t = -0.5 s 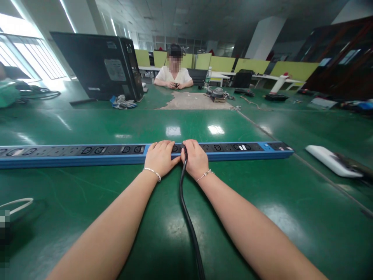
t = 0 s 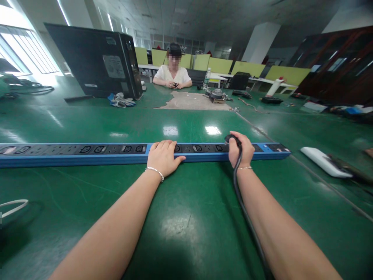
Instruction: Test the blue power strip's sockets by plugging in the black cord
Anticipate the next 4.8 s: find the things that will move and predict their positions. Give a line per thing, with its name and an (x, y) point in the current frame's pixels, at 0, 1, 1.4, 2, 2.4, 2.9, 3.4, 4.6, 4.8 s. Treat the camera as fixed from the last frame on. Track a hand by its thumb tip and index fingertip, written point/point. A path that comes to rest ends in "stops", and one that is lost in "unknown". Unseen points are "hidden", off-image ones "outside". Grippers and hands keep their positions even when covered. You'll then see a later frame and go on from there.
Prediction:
black power cord with plug: (241, 201) (245, 204) (258, 198) (282, 205) (284, 206) (282, 213) (296, 210) (298, 208) (290, 211)
right hand: (232, 140)/(229, 134) (232, 149)/(228, 142) (258, 141)/(257, 134) (264, 144)/(264, 138) (264, 144)/(262, 138) (260, 147)/(258, 142) (288, 143)/(286, 138) (285, 143)/(282, 137) (272, 143)/(268, 140)

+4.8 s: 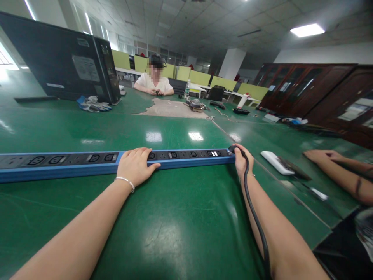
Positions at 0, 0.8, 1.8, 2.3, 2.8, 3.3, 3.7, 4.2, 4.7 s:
black power cord with plug: (252, 207) (243, 208) (224, 210) (222, 210) (219, 219) (215, 215) (190, 214) (178, 215) (170, 221)
right hand: (237, 149)/(235, 145) (229, 153)/(227, 148) (208, 149)/(206, 145) (206, 150)/(206, 145) (204, 154)/(203, 147) (199, 150)/(197, 144) (167, 149)/(166, 145) (160, 149)/(160, 144) (161, 156)/(160, 147)

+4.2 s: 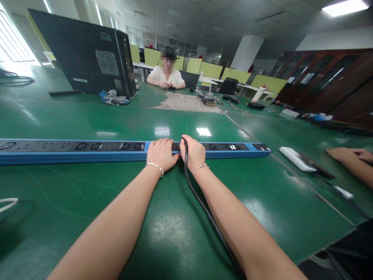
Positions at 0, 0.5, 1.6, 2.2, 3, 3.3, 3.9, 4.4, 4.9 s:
black power cord with plug: (200, 201) (193, 205) (192, 206) (198, 196) (152, 220) (153, 220) (153, 225) (134, 211) (111, 228)
left hand: (178, 152)/(173, 141) (180, 153)/(174, 142) (184, 147)/(190, 141) (192, 134)/(196, 124) (142, 142)/(145, 135) (151, 143)/(153, 137) (156, 149)/(156, 142) (116, 128)/(114, 117) (109, 143)/(110, 135)
right hand: (183, 140)/(181, 136) (183, 147)/(182, 139) (187, 154)/(187, 142) stops

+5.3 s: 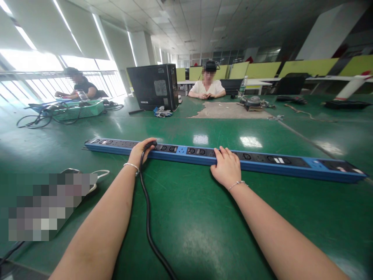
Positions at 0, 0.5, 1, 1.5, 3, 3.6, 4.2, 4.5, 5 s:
black power cord with plug: (149, 208) (147, 208) (147, 209) (149, 203) (173, 215) (185, 205) (203, 211) (206, 212) (207, 214)
left hand: (153, 146)/(155, 140) (155, 148)/(157, 142) (155, 148)/(156, 142) (151, 143)/(151, 136) (183, 151)/(186, 146) (202, 149)/(205, 140) (214, 152)/(218, 146) stops
right hand: (216, 164)/(215, 150) (216, 164)/(215, 150) (215, 163)/(215, 150) (216, 163)/(215, 150) (216, 163)/(215, 150) (230, 157)/(223, 152) stops

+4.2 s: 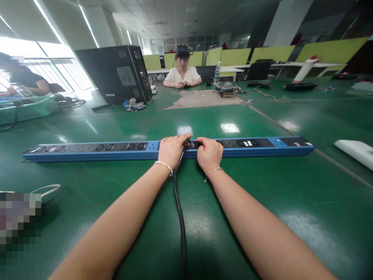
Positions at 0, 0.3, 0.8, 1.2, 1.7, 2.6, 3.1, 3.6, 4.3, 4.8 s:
black power cord with plug: (179, 207) (182, 207) (183, 210) (186, 210) (186, 207) (194, 200) (254, 206) (247, 210) (289, 211) (294, 215)
left hand: (186, 143)/(191, 136) (186, 142)/(190, 136) (185, 145)/(190, 139) (185, 146)/(191, 139) (178, 146)/(180, 138) (179, 145)/(181, 140) stops
right hand: (203, 146)/(195, 142) (203, 146)/(195, 142) (201, 146)/(195, 143) (200, 146)/(194, 142) (187, 148)/(181, 139) (195, 133)/(192, 125) (234, 140)/(233, 134) (230, 144)/(227, 138) (278, 133)/(282, 126) (269, 138)/(268, 134)

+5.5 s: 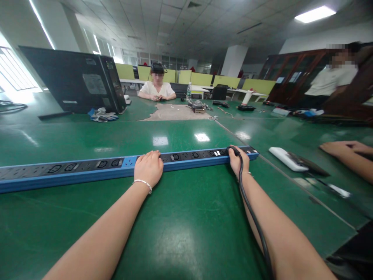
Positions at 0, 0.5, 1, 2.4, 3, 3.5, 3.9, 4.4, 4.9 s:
black power cord with plug: (250, 208) (260, 208) (262, 208) hidden (256, 209) (254, 209) (256, 207) (259, 205) (224, 207)
left hand: (160, 159)/(161, 154) (160, 159)/(160, 154) (160, 159)/(161, 155) (165, 160)/(162, 154) (165, 160)/(162, 154) (165, 160)/(161, 154) (165, 160)/(162, 154) (169, 161)/(163, 155) (169, 161)/(163, 155)
right hand: (231, 149)/(230, 147) (244, 145)/(242, 146) (243, 145)/(242, 146) unknown

